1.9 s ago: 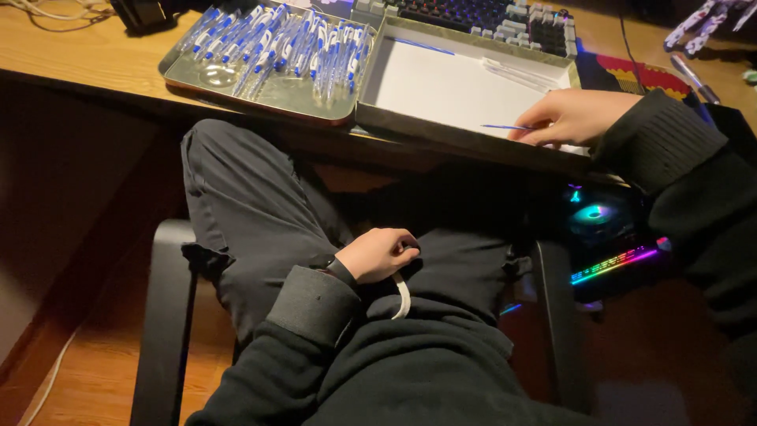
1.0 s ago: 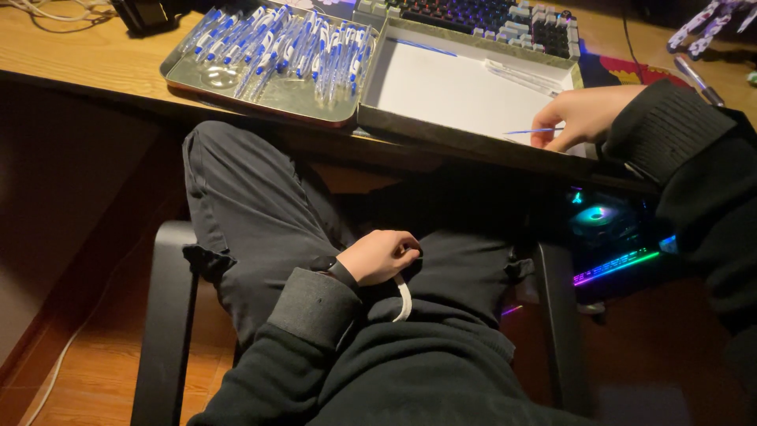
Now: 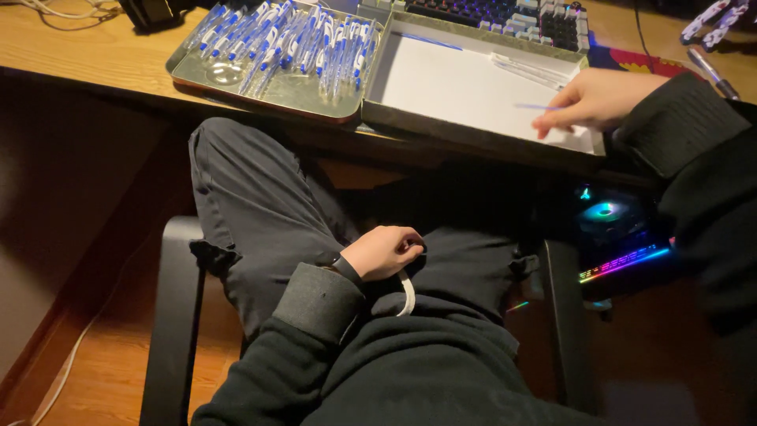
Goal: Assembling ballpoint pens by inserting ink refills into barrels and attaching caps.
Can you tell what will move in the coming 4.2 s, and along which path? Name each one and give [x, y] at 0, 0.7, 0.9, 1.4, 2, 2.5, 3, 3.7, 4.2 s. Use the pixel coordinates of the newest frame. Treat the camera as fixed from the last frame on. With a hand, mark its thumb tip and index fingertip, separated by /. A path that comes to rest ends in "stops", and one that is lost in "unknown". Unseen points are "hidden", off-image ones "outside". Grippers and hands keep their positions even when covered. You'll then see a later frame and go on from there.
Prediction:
thin blue ink refill: [544, 106] [609, 140] [590, 144] [561, 153] [525, 160] [488, 166] hidden hidden hidden
clear pen barrel with white clip: hidden hidden hidden hidden [263, 56] [341, 88] [426, 167] [395, 192] [399, 202]
blue pen clicker cap: hidden hidden hidden hidden hidden hidden [441, 136] [417, 173] [419, 189]
left hand: [422, 250]/[422, 249] [290, 53]/[297, 50] [264, 57]/[255, 55] [286, 68]/[276, 59] [260, 65]/[251, 70] [333, 121]/[333, 103] [423, 207]/[425, 172] [398, 196]/[388, 220] [403, 207]/[399, 205]
right hand: [537, 124]/[541, 142] [601, 129]/[571, 140] [585, 131]/[549, 148] [554, 140]/[528, 160] [518, 147]/[495, 165] [480, 165]/[468, 164] [416, 190]/[408, 186] [366, 266]/[370, 245] [378, 257]/[384, 236]

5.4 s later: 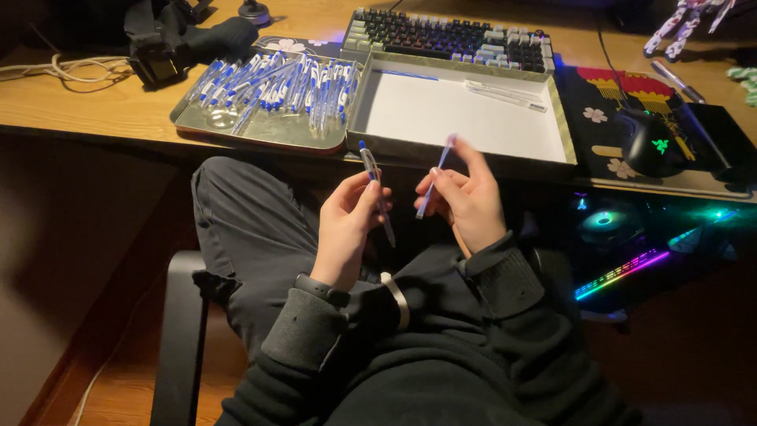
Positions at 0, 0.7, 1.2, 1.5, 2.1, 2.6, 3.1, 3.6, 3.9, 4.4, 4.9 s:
thin blue ink refill: [435, 178] [434, 174] [422, 199] [424, 201] [457, 169] [465, 175] [553, 144] [553, 155] [553, 154] [583, 130] [571, 151]
clear pen barrel with white clip: [378, 195] [393, 204] [386, 204] [385, 203] [400, 209] [410, 204] [424, 220] [419, 217] [419, 216] [418, 215] [419, 223]
blue pen clicker cap: [362, 146] [369, 159] [355, 162] [359, 160] [391, 164] [423, 177] [499, 160] [542, 150] [544, 148] [560, 125] [547, 146]
left hand: [376, 181]/[376, 171] [389, 184]/[388, 179] [378, 185]/[376, 180] [380, 184]/[377, 179] [406, 198]/[403, 190] [418, 215]/[409, 205] [428, 227]/[427, 218] [424, 223]/[423, 215] [424, 224]/[423, 215] [420, 223]/[421, 221] [424, 226]/[425, 226]
right hand: [433, 172]/[449, 142] [411, 180]/[403, 174] [399, 193]/[389, 181] [399, 195]/[388, 185] [449, 165]/[430, 169] [422, 177]/[420, 170] [517, 133]/[508, 134] [544, 153]/[547, 155] [544, 150]/[546, 154] [559, 131]/[558, 140] [558, 151]/[549, 145]

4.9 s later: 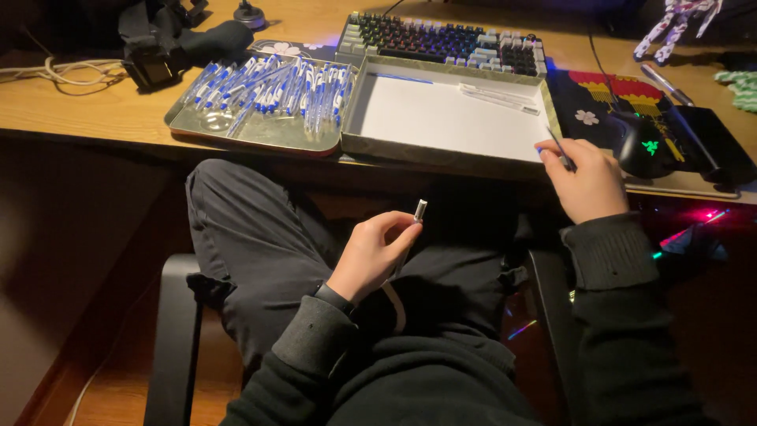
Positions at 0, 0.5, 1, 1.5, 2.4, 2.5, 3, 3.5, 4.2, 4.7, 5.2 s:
thin blue ink refill: [563, 154] [575, 152] [443, 223] [485, 146] [449, 128] [446, 126] [431, 118] [416, 113] [502, 99] [507, 74] [409, 119]
clear pen barrel with white clip: [414, 225] [408, 229] [402, 211] [438, 167] [459, 51] [461, 36] [415, 123] [400, 117] [493, 105] stops
thin blue ink refill: hidden hidden hidden [431, 176] [405, 158] [405, 157] [406, 158] [404, 156] [407, 161] [409, 163] [397, 159]
left hand: [418, 228]/[420, 228] [412, 224]/[416, 208] [392, 196]/[387, 168] [402, 206]/[410, 205] [390, 206]/[402, 206] [389, 206]/[401, 207] [391, 207]/[401, 208] [390, 204]/[398, 205] [389, 208]/[399, 210] [390, 209]/[400, 211] [389, 203]/[399, 203]
right hand: [550, 154]/[541, 148] [556, 147]/[542, 153] [427, 243]/[418, 234] [436, 160]/[438, 154] outside/[522, 19] [472, 25]/[465, 39] [424, 141]/[423, 139] [411, 128]/[413, 127] [506, 112]/[512, 114] [520, 89]/[518, 86] [401, 148]/[374, 144]

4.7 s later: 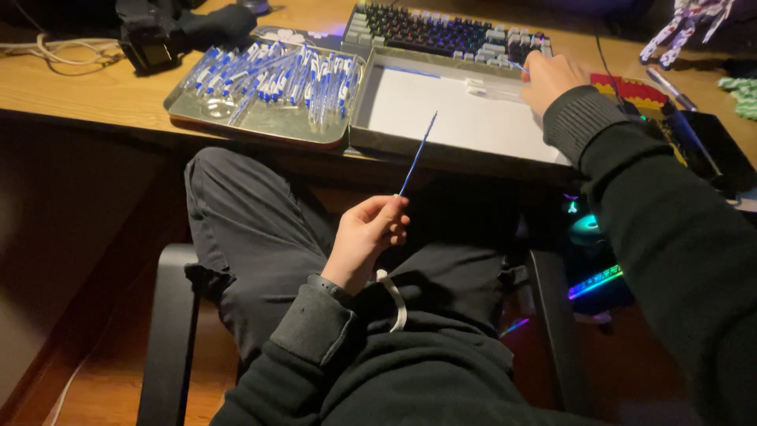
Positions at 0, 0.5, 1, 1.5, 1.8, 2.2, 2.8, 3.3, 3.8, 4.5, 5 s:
thin blue ink refill: [518, 66] [422, 108] [423, 63] [381, 97] [369, 97] [368, 94] [366, 93] [366, 90] [365, 95] [362, 96] [385, 110]
thin blue ink refill: [418, 154] [406, 149] [401, 146] [401, 144] [400, 144] [403, 145] [399, 145] [397, 145] [399, 148] [399, 146] [384, 143]
left hand: [397, 200]/[406, 202] [397, 194]/[405, 195] [392, 192]/[401, 193] [387, 193]/[396, 192] [386, 192]/[394, 191] [384, 192]/[393, 192] [381, 190]/[391, 193] [378, 191]/[390, 195] [380, 193]/[390, 196] [380, 192]/[390, 196] [381, 189]/[392, 187]
right hand: [531, 82]/[529, 79] [413, 138]/[385, 132] [400, 87]/[389, 99] [381, 118]/[379, 113] [365, 125]/[360, 117] [357, 128]/[357, 114] [351, 124]/[358, 113] [356, 119]/[364, 117] [358, 122]/[353, 124] [359, 124]/[357, 125] [380, 126]/[369, 137]

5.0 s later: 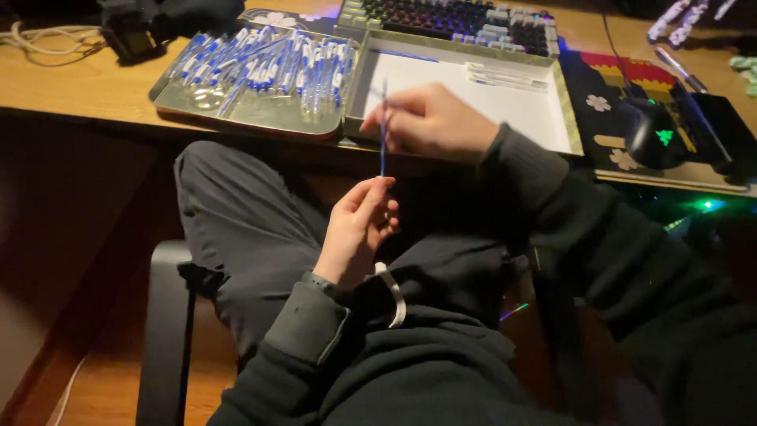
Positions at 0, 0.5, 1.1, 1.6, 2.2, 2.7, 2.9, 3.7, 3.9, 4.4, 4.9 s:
thin blue ink refill: [384, 101] [432, 49] [408, 47] [394, 37] [397, 37] outside [473, 2] [343, 266] [353, 235] [464, 131] [480, 149]
thin blue ink refill: [383, 133] [435, 66] [408, 55] [398, 49] [413, 51] stops
clear pen barrel with white clip: hidden hidden hidden hidden hidden hidden hidden hidden hidden [284, 10] [406, 144]
left hand: [381, 182]/[392, 180] [408, 206]/[424, 207] [414, 216]/[427, 225] [412, 214]/[426, 224] [430, 231]/[441, 249] [580, 186]/[553, 183] [623, 308]/[596, 293] outside outside [266, 35]/[277, 26] [398, 166]/[407, 139]
right hand: [379, 118]/[368, 129] [401, 76]/[401, 70] [422, 66]/[423, 72] [409, 53]/[412, 58] [405, 41]/[416, 38] outside outside [299, 291]/[299, 285] [315, 268]/[306, 265] [445, 137]/[417, 154] [470, 136]/[439, 140]

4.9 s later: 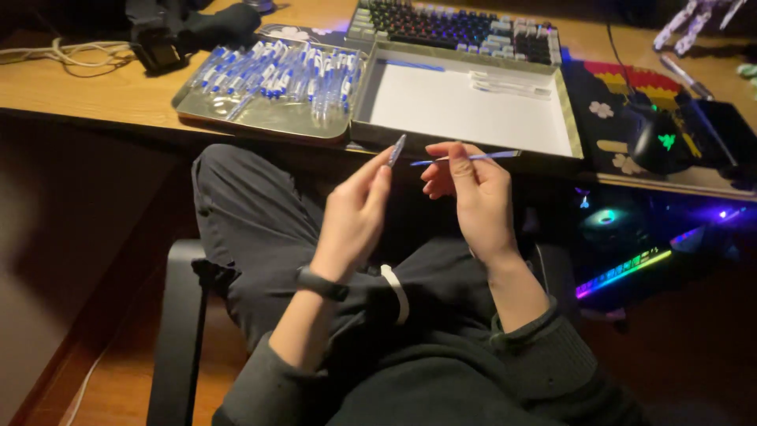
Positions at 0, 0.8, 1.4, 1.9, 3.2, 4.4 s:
thin blue ink refill: [465, 159] [450, 169] [449, 175] [452, 182] [472, 158] [368, 108]
clear pen barrel with white clip: [395, 154] [393, 159] [404, 189] [402, 185] [418, 213] [419, 209]
blue pen clicker cap: hidden [342, 153] [356, 156] [361, 153] [434, 180] hidden
left hand: [387, 175]/[396, 149] [390, 161]/[386, 145] [396, 168]/[396, 170] [396, 169]/[396, 164] [430, 214]/[428, 202] [420, 220]/[422, 208]
right hand: [454, 146]/[427, 150] [445, 154]/[427, 173] [431, 169]/[411, 167] [421, 174]/[404, 171] [434, 167]/[433, 163] [368, 122]/[367, 113]

